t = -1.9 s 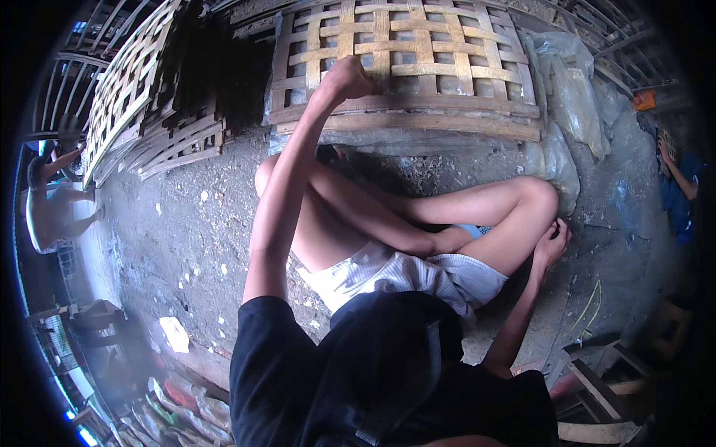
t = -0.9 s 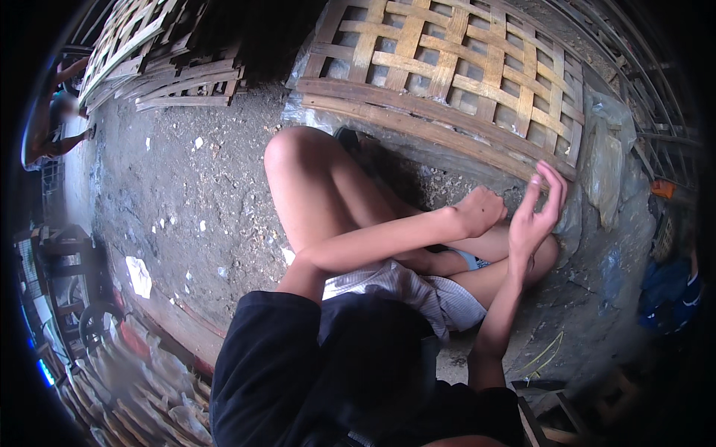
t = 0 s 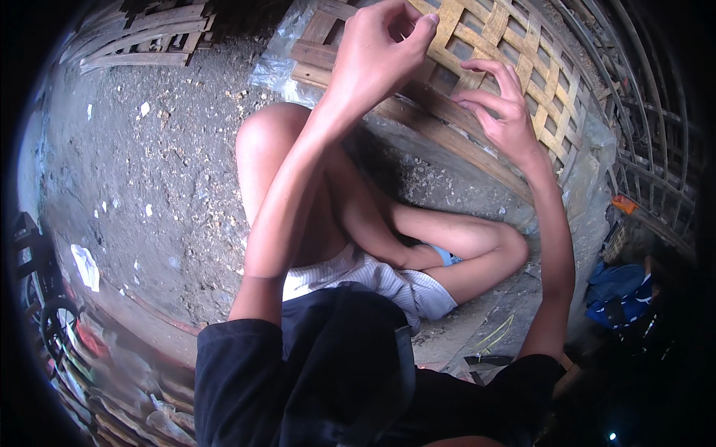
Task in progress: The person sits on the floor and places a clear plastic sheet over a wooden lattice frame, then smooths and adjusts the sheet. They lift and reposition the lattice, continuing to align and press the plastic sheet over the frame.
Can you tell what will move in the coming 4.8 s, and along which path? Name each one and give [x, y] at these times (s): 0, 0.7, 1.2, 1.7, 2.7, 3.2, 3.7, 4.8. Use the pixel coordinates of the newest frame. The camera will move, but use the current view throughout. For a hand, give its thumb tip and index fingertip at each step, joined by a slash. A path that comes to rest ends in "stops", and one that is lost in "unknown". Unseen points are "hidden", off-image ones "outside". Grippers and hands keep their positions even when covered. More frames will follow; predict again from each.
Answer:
left hand: [430, 18]/[415, 35] [435, 26]/[414, 37] [437, 34]/[418, 39] [443, 32]/[425, 35] [441, 42]/[427, 38] stops
right hand: [467, 105]/[460, 98] [502, 180]/[506, 178] [469, 166]/[473, 163] [468, 98]/[475, 103] [436, 185]/[450, 187] [443, 189]/[444, 187] [465, 97]/[475, 106] [441, 182]/[450, 186]

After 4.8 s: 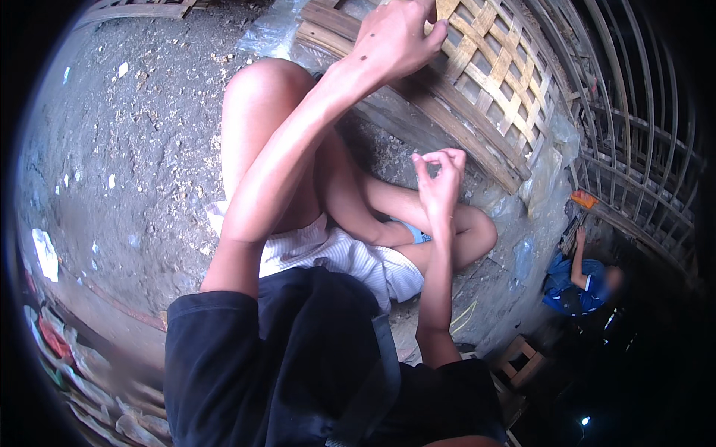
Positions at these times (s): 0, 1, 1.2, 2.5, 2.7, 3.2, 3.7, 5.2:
left hand: [438, 23]/[425, 18] [438, 14]/[423, 11] [439, 15]/[424, 12] outside outside outside outside outside
right hand: [418, 157]/[426, 162] [459, 94]/[458, 87] [457, 93]/[457, 88] [410, 152]/[419, 155] [442, 78]/[445, 69] [425, 59]/[428, 56] [439, 57]/[437, 58] [436, 77]/[439, 71]

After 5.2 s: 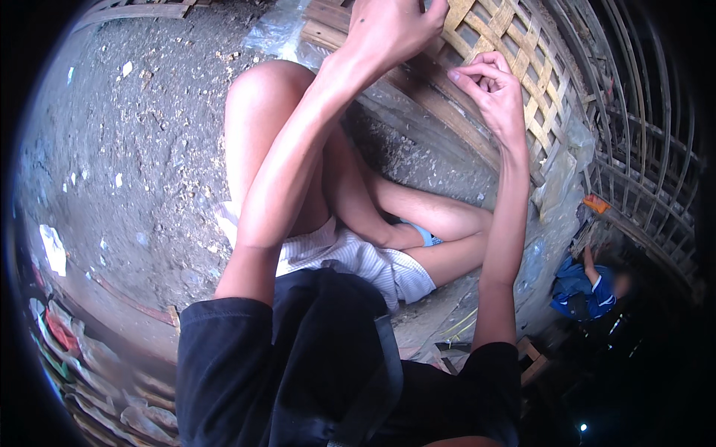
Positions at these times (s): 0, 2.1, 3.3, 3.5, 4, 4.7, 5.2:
left hand: outside [413, 166]/[419, 145] [416, 124]/[397, 118] [402, 167]/[396, 151] [470, 79]/[459, 78] [468, 121]/[480, 105] [470, 119]/[479, 102]
right hand: [449, 78]/[452, 71] [405, 168]/[405, 166] [399, 165]/[399, 166] [423, 170]/[421, 167] [542, 165]/[548, 159] [548, 152]/[540, 149] [549, 155]/[538, 148]

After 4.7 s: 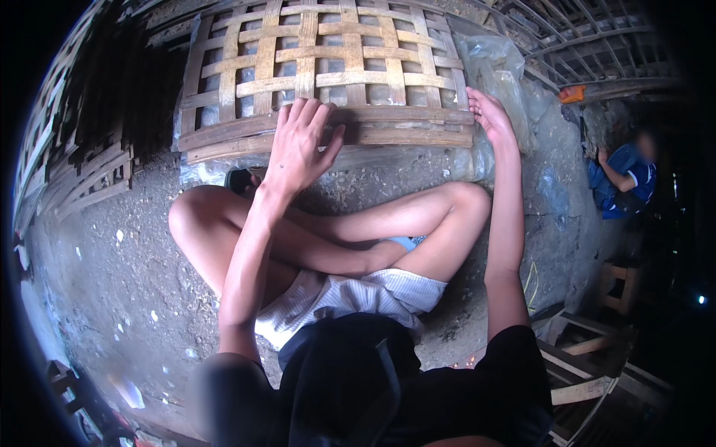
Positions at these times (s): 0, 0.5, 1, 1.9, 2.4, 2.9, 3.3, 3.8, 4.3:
right hand: [467, 87]/[461, 92] [468, 89]/[457, 92] [474, 95]/[464, 95] [454, 95]/[467, 93] [456, 94]/[451, 92] [501, 149]/[508, 157] [478, 119]/[479, 115] [483, 113]/[482, 107] [462, 113]/[461, 111]

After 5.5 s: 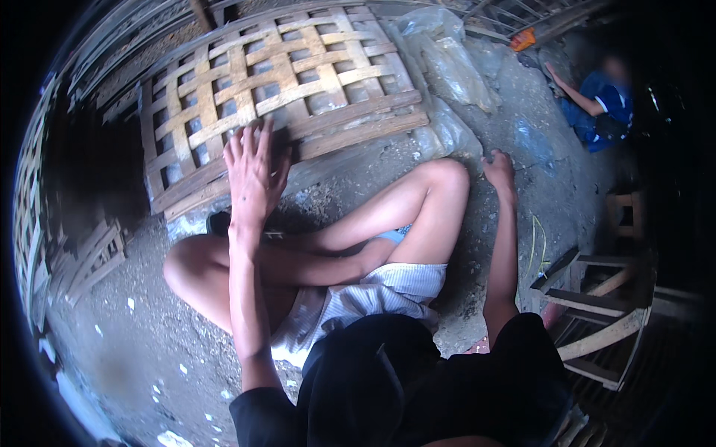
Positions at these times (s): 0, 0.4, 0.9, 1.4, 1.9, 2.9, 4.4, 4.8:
woven wooden lattice panel: [274, 87] [272, 80] [262, 79] [260, 92] [265, 101] stops
left hand: [285, 151]/[270, 121] [290, 135]/[273, 117] [291, 124]/[274, 109] [295, 140]/[275, 125] [276, 126]/[275, 126] [328, 197]/[312, 197] [324, 197]/[308, 188] [319, 196]/[302, 185]
right hand: [484, 157]/[491, 154] [412, 138]/[415, 125] [434, 103]/[443, 94] [439, 116]/[452, 114] [415, 129]/[423, 127] [339, 116]/[354, 100] [377, 173]/[375, 169] [363, 170]/[362, 165]

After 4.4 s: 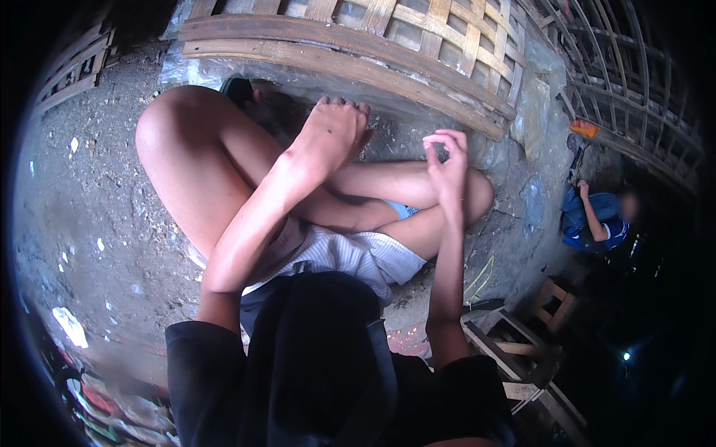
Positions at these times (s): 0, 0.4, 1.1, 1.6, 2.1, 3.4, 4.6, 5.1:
left hand: [372, 135]/[356, 113] [365, 130]/[352, 106] [362, 128]/[350, 104] [361, 130]/[345, 106] [363, 128]/[344, 106] [371, 122]/[345, 106] stops
right hand: [427, 145]/[429, 140] [425, 137]/[428, 132] [468, 77]/[457, 68] [463, 71]/[458, 67] [422, 150]/[425, 147] [399, 132]/[397, 132] [470, 84]/[482, 74] [459, 72]/[461, 69]

